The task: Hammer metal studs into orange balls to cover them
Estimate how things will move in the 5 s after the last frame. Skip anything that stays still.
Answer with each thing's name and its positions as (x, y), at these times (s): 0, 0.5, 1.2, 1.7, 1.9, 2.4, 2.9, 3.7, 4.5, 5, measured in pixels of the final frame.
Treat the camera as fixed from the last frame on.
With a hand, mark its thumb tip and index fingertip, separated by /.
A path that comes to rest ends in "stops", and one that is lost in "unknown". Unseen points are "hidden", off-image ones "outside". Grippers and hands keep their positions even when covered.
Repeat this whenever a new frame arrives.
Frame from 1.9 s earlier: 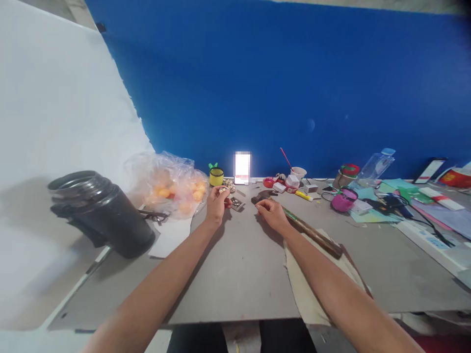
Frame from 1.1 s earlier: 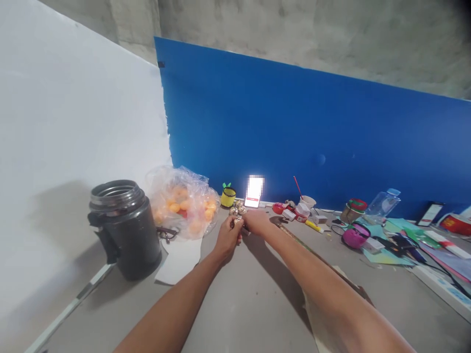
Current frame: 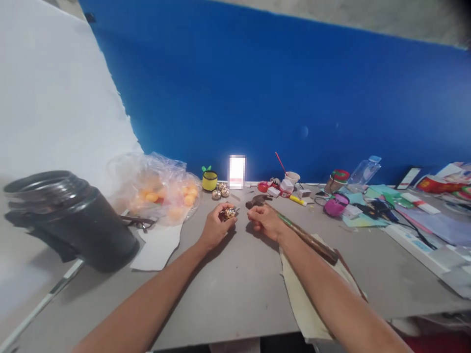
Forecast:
metal-studded ball: (229, 213) (234, 216) (234, 215) (234, 217) (233, 218) (231, 219) (233, 222) (235, 226) stops
small metal stud: (247, 212) (249, 210) (249, 212) (249, 213) (249, 214) (248, 217) (246, 220) (240, 226) (238, 227) hidden
left hand: (237, 221)/(233, 211) (241, 220)/(239, 211) (240, 219)/(238, 209) (239, 225)/(237, 212) (239, 226)/(238, 213) (241, 226)/(239, 213) (242, 229)/(235, 215) (244, 232)/(242, 228) (242, 232)/(238, 229) (238, 230)/(237, 229)
right hand: (246, 215)/(251, 217) (251, 210)/(251, 212) (250, 215)/(252, 214) (249, 216)/(250, 215) (249, 217)/(250, 215) (248, 218)/(250, 217) (246, 221)/(248, 220) (240, 230)/(243, 227) stops

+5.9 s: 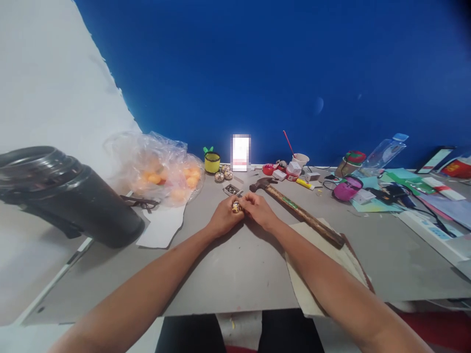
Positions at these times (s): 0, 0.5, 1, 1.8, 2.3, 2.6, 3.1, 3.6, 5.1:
metal-studded ball: (236, 207) (232, 201) (232, 198) (231, 200) (231, 197) (231, 197) (228, 200) (230, 197) (222, 193)
wooden-handled claw hammer: (294, 208) (294, 208) (299, 209) (287, 194) (286, 189) (283, 188) (285, 191) (285, 188) (295, 203)
left hand: (243, 211)/(241, 209) (235, 195)/(237, 197) (241, 205)/(238, 195) (240, 207)/(238, 200) (239, 204)/(237, 199) (239, 204)/(235, 201) (240, 202)/(236, 200) (237, 206)/(236, 195) (227, 199)/(226, 189)
right hand: (236, 199)/(243, 205) (258, 192)/(258, 193) (272, 193)/(275, 191) (260, 186)/(257, 178) (262, 184)/(258, 175) (260, 185)/(255, 176) (261, 186)/(255, 176) (262, 184)/(259, 174) (270, 186)/(268, 183)

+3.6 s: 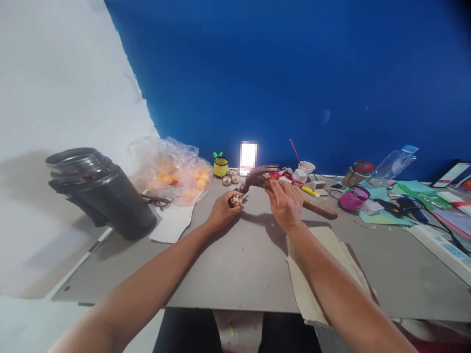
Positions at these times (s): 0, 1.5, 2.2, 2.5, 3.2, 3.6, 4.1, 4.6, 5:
metal-studded ball: (236, 200) (228, 196) (230, 197) (229, 197) (230, 198) (238, 203) (241, 204) (244, 204) (245, 206)
wooden-handled claw hammer: (289, 194) (299, 210) stops
left hand: (242, 209)/(242, 198) (233, 202)/(232, 193) (235, 199)/(236, 198) (235, 200)/(236, 198) (235, 201)/(236, 198) (241, 209)/(244, 199) (248, 212)/(249, 199) (250, 212)/(249, 201) (253, 213)/(251, 204)
right hand: (267, 190)/(264, 180) (275, 192)/(273, 189) (240, 195)/(238, 196) (239, 196)/(238, 196) (238, 192)/(236, 193) (252, 204)/(253, 202) (251, 204)/(253, 203) (251, 204)/(252, 204) (249, 208)/(251, 208)

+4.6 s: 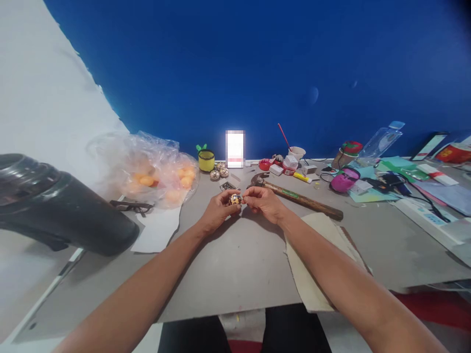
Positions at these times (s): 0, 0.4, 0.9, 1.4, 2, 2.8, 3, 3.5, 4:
left hand: (243, 208)/(241, 195) (245, 209)/(242, 198) (245, 211)/(243, 199) (245, 211)/(243, 200) (246, 212)/(244, 201) (246, 212)/(245, 205) (245, 211)/(245, 205) (245, 212)/(246, 205) (246, 211)/(245, 201)

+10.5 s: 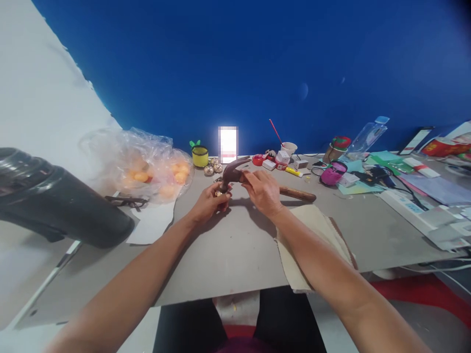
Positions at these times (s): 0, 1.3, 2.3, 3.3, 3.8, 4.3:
wooden-handled claw hammer: (269, 185) (272, 184) (269, 186) (287, 191) stops
left hand: (232, 197)/(229, 188) (226, 193)/(225, 181) (227, 198)/(222, 173) (233, 197)/(231, 189) (229, 184)/(229, 186) (225, 183)/(234, 187)
right hand: (244, 180)/(243, 169) (245, 180)/(245, 170) (244, 182)/(242, 172) (260, 184)/(260, 182) (228, 204)/(225, 186) (231, 197)/(224, 187)

